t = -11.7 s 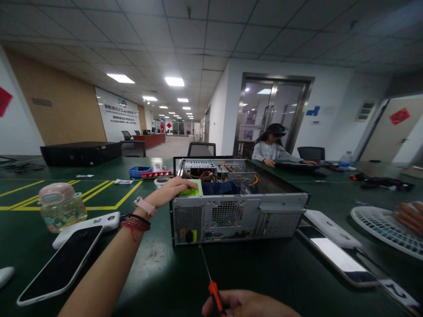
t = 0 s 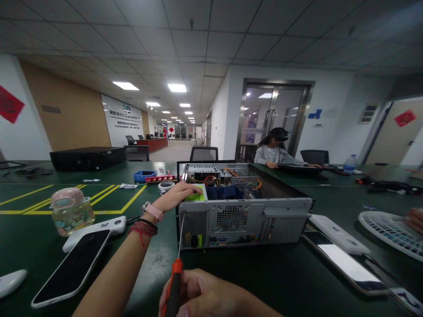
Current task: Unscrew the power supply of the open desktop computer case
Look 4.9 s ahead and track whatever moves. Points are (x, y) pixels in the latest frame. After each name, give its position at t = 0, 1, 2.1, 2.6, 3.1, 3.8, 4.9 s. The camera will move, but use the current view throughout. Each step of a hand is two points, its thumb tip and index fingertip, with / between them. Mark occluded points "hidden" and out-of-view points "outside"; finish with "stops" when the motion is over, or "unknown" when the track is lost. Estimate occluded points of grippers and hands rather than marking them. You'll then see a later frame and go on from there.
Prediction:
orange and black screwdriver: (177, 268) (191, 261) (187, 265) (189, 264) (185, 265) (187, 266) (184, 266)
right hand: outside/(161, 310) (204, 298)/(184, 292) (202, 311)/(170, 301) (202, 313)/(180, 308) outside/(163, 310) outside/(174, 301) outside/(163, 315)

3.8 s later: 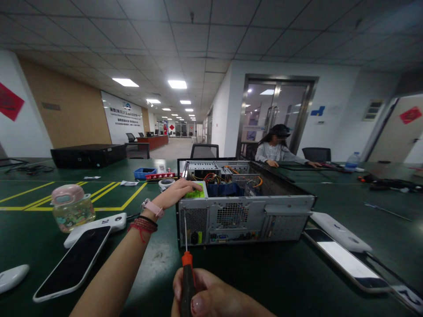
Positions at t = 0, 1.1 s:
right hand: (196, 315)/(174, 297) outside/(163, 310)

